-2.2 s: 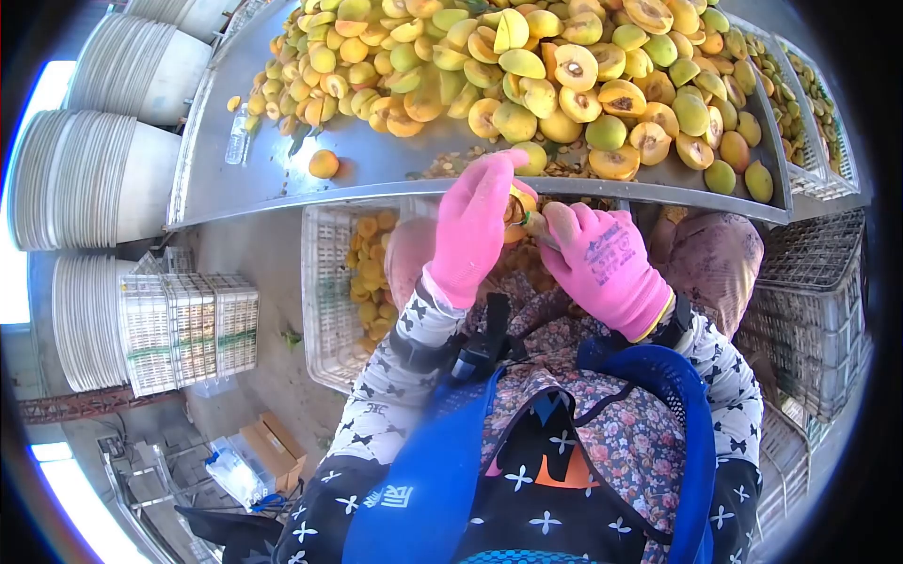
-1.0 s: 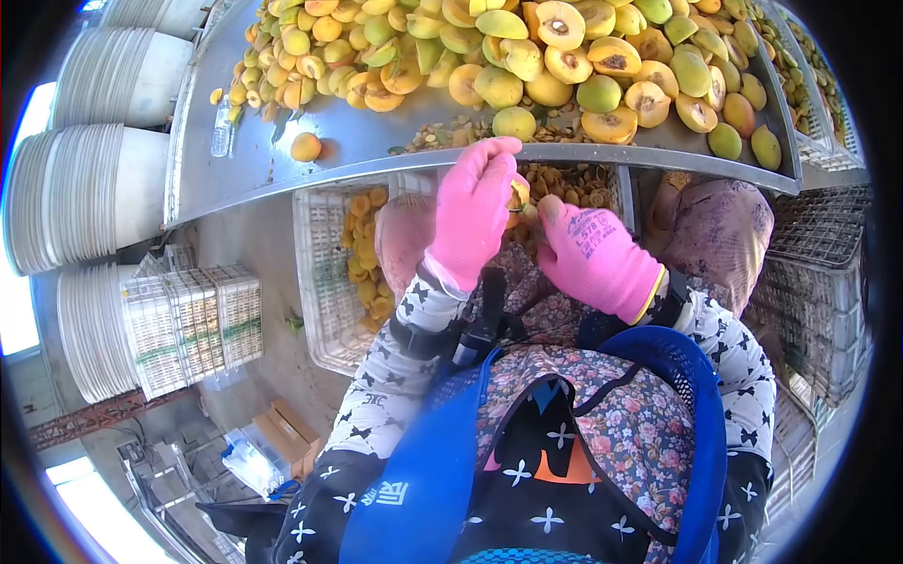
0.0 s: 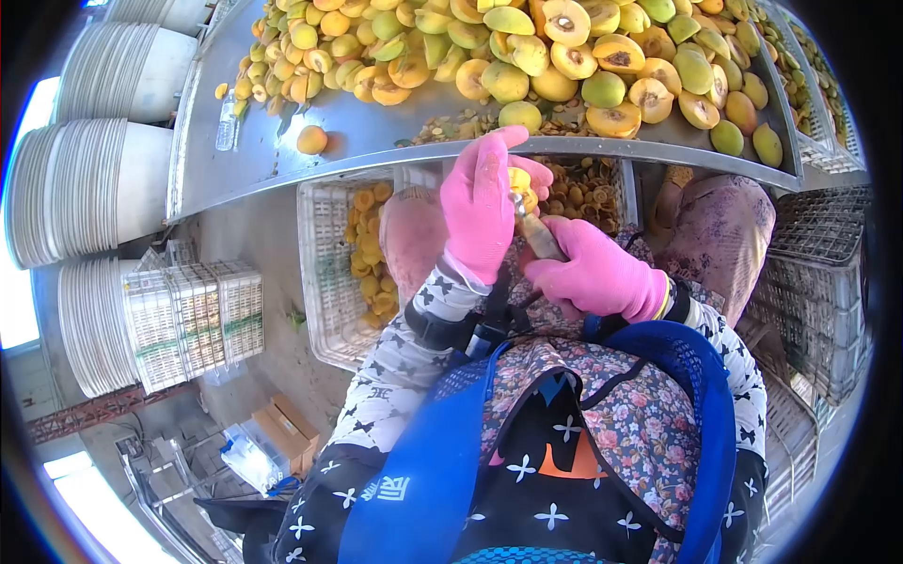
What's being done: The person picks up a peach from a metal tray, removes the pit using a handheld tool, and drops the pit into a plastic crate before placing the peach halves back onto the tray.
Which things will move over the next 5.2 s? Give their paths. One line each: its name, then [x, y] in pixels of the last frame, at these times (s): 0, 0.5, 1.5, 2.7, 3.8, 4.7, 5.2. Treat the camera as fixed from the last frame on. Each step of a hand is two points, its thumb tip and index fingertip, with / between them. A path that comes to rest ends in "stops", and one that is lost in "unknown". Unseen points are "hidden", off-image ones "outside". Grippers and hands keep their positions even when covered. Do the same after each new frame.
metal pitting tool: [536, 233] [561, 265] [546, 196] [540, 190] [527, 221] [566, 247] [567, 217]
yellow peach half: [519, 190] [395, 226] hidden hidden hidden hidden hidden
yellow-green peach half: [519, 117] [519, 117] [508, 172] [502, 158] [510, 167] hidden hidden
left hand: [491, 139]/[519, 137] [403, 190]/[399, 169] [469, 130]/[522, 132] [465, 133]/[491, 96] [482, 126]/[522, 143] [369, 170]/[377, 160] [474, 90]/[460, 80]
right hand: [528, 280]/[528, 275] [569, 285]/[578, 263] [550, 217]/[563, 192] [540, 211]/[553, 189] [520, 275]/[519, 268] [571, 274]/[584, 262] [570, 246]/[579, 220]

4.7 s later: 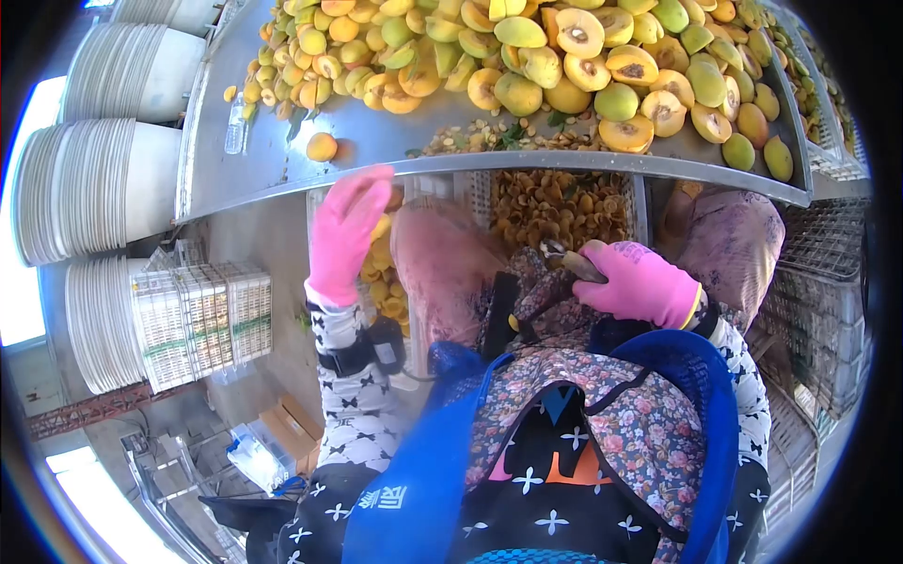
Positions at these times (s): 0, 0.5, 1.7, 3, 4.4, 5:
metal pitting tool: [576, 264] [578, 234] [561, 195] [569, 199] [538, 282] [570, 242]
yellow peach half: [484, 89] [489, 99] [524, 179] hidden hidden hidden
pale yellow peach half: hidden hidden hidden [501, 169] [506, 195] hidden
left hand: [380, 185]/[388, 174] [486, 101]/[471, 90] [532, 172]/[525, 135] [455, 150]/[492, 112] [464, 138]/[518, 160] [481, 107]/[462, 100]
right hand: [580, 291]/[594, 278] [580, 262]/[590, 236] [566, 212]/[578, 193] [567, 220]/[577, 198] [539, 334]/[538, 326] [570, 273]/[583, 245]

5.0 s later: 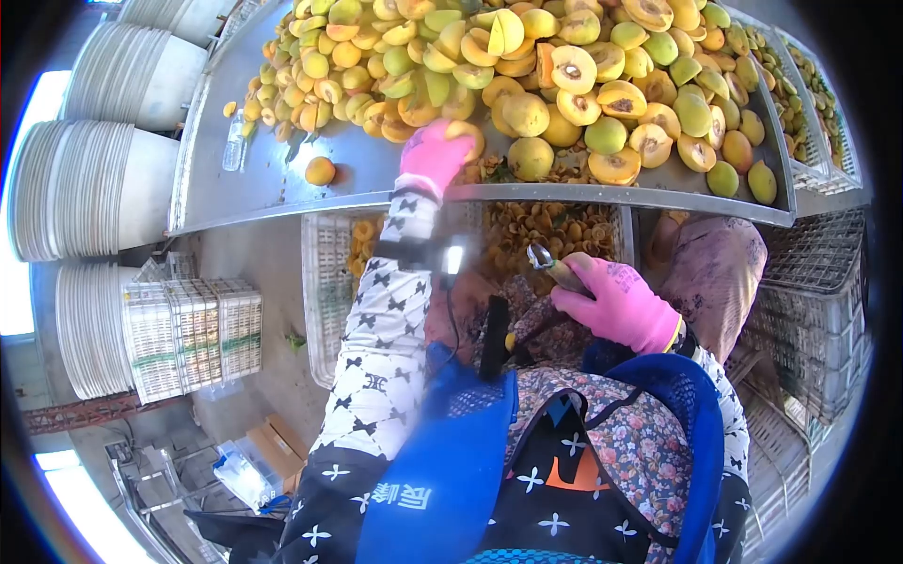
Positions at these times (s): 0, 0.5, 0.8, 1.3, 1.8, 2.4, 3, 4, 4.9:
metal pitting tool: [559, 271] [540, 232] [545, 231] [553, 227] [543, 257] [537, 264] [552, 278] [619, 230] [625, 212]
yellow peach half: [464, 140] [516, 206] [518, 209] [526, 215] [528, 220] [526, 223] [534, 242] hidden hidden
yellow-green peach half: [531, 157] [531, 157] [531, 157] [531, 157] [531, 157] [531, 157] [531, 157] [541, 149] [476, 142]
left hand: [477, 140]/[459, 132] [486, 189]/[514, 158] [502, 185]/[516, 165] [520, 191]/[533, 177] [511, 189]/[526, 184] [492, 185]/[529, 192] [520, 179]/[558, 216] [562, 164]/[516, 140] [490, 137]/[464, 125]
right hand: [558, 300]/[571, 273] [537, 253]/[553, 228] [540, 251]/[562, 231] [546, 247]/[567, 231] [529, 281]/[549, 263] [524, 302]/[522, 297] [546, 313]/[549, 321] [615, 242]/[631, 227] [616, 235]/[620, 219]

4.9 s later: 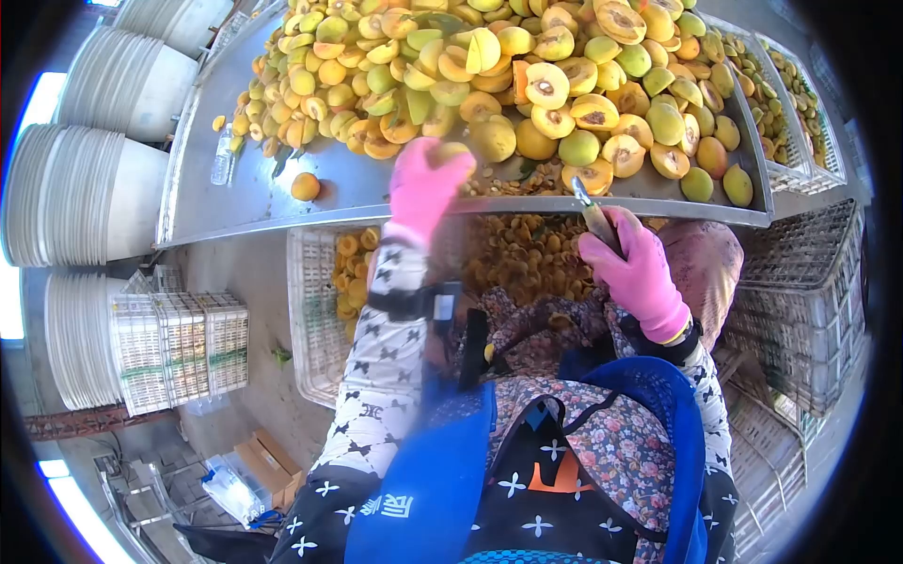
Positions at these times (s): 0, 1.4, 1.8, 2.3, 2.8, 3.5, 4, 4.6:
metal pitting tool: [595, 220] [519, 262] [523, 276] [551, 291] [575, 244] [536, 198] [542, 232] [528, 239]
yellow-green peach half: [451, 158] [506, 224] [513, 237] hidden hidden hidden hidden hidden
large yellow peach half: [491, 138] [491, 138] [491, 138] [491, 138] [463, 165] [498, 221] [504, 210] [500, 219]
left hand: [465, 152]/[442, 141] [475, 186]/[503, 189] [504, 189]/[529, 212] [383, 199]/[383, 179] [455, 137]/[468, 127] [472, 198]/[502, 159] [474, 185]/[493, 170] [500, 207]/[500, 177]
right hand: [586, 243]/[591, 227] [511, 283]/[525, 277] [518, 318]/[517, 315] [551, 318]/[567, 301] [577, 270]/[584, 244] [518, 226]/[527, 202] [543, 250]/[553, 228] [526, 260]/[531, 234]

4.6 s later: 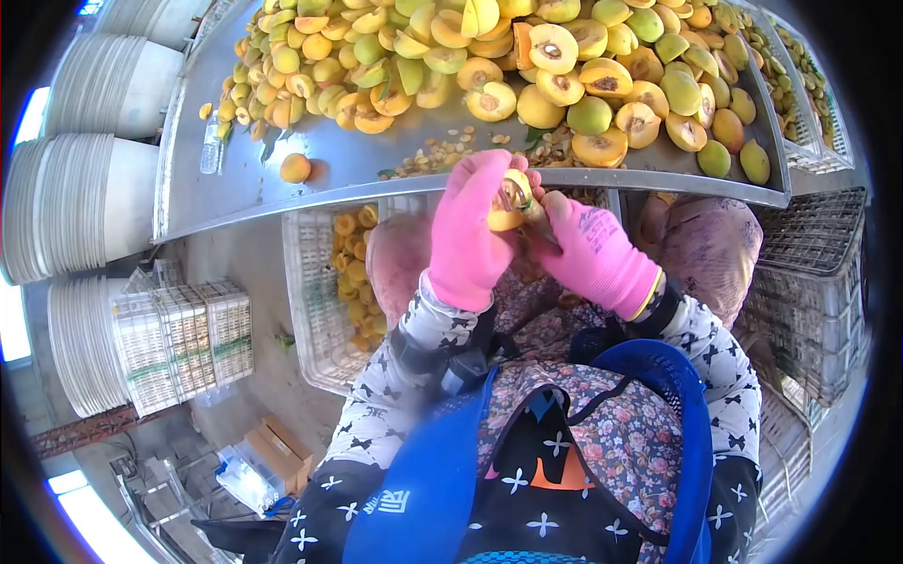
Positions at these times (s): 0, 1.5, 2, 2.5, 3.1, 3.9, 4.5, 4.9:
metal pitting tool: [538, 219] [534, 245] [526, 257] [560, 277] [602, 219] [547, 208] [530, 235] [523, 246]
large yellow peach half: [509, 200] [525, 201] [524, 208] [405, 256] hidden hidden hidden hidden
yellow peach half: [491, 100] [491, 100] [491, 100] [491, 100] [498, 99] [511, 193] [518, 204] [512, 201]
left hand: [507, 185]/[506, 151] [504, 162]/[517, 143] [498, 154]/[526, 155] [402, 216]/[428, 209] [500, 111]/[478, 78] [482, 161]/[497, 129] [504, 168]/[512, 150] [458, 155]/[514, 163]
right hand: [536, 241]/[541, 213] [525, 281]/[535, 257] [516, 293]/[523, 291] [555, 323]/[556, 322] [600, 246]/[606, 215] [548, 230]/[554, 196] [518, 262]/[540, 244] [517, 275]/[528, 252]

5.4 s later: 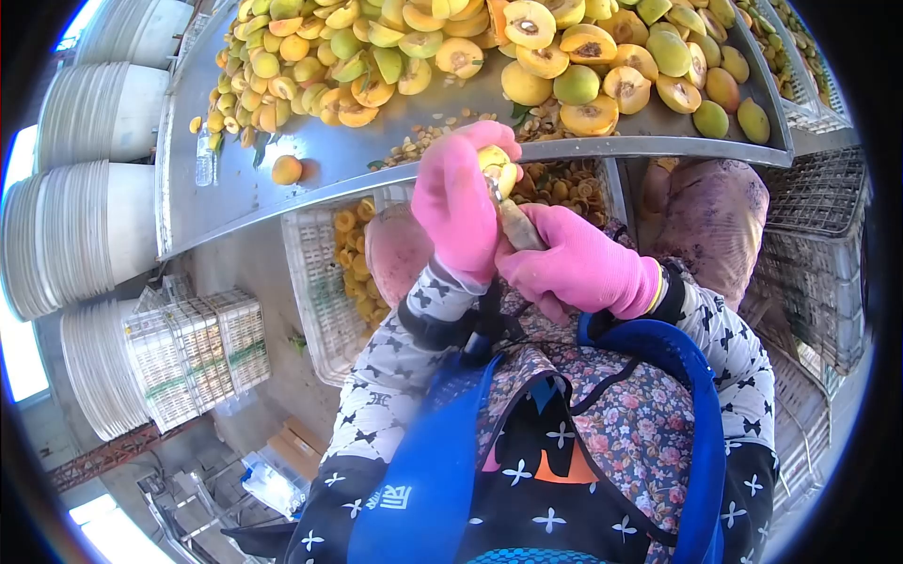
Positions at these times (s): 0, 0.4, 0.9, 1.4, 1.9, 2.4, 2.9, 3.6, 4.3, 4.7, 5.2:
metal pitting tool: [516, 226] [530, 226] [511, 257] [567, 188] [608, 175] [619, 154] [577, 148] [532, 205] [534, 249] [533, 280] [554, 223]
yellow peach half: [495, 171] [514, 178] [472, 221] hidden hidden hidden hidden hidden hidden hidden hidden
orange-yellow peach half: hidden hidden hidden hidden [457, 62] [468, 82] [528, 170] [510, 193] [504, 218] [470, 206] hidden
left hand: [454, 143]/[496, 140] [483, 126]/[525, 153] [463, 154]/[508, 193] [366, 153]/[372, 138] [464, 89]/[453, 53] [482, 94]/[464, 62] [512, 138]/[487, 81] [485, 150]/[487, 126] [523, 205]/[522, 129] [415, 147]/[476, 160] [434, 73]/[422, 58]
right hand: [510, 269]/[515, 269] [532, 277]/[537, 277] [518, 310]/[513, 306] [568, 216]/[577, 212] [606, 201]/[601, 183] [612, 176]/[606, 159] [540, 184]/[540, 167] [538, 233]/[547, 205] [536, 294]/[533, 290] [538, 326]/[541, 316] [557, 251]/[571, 239]

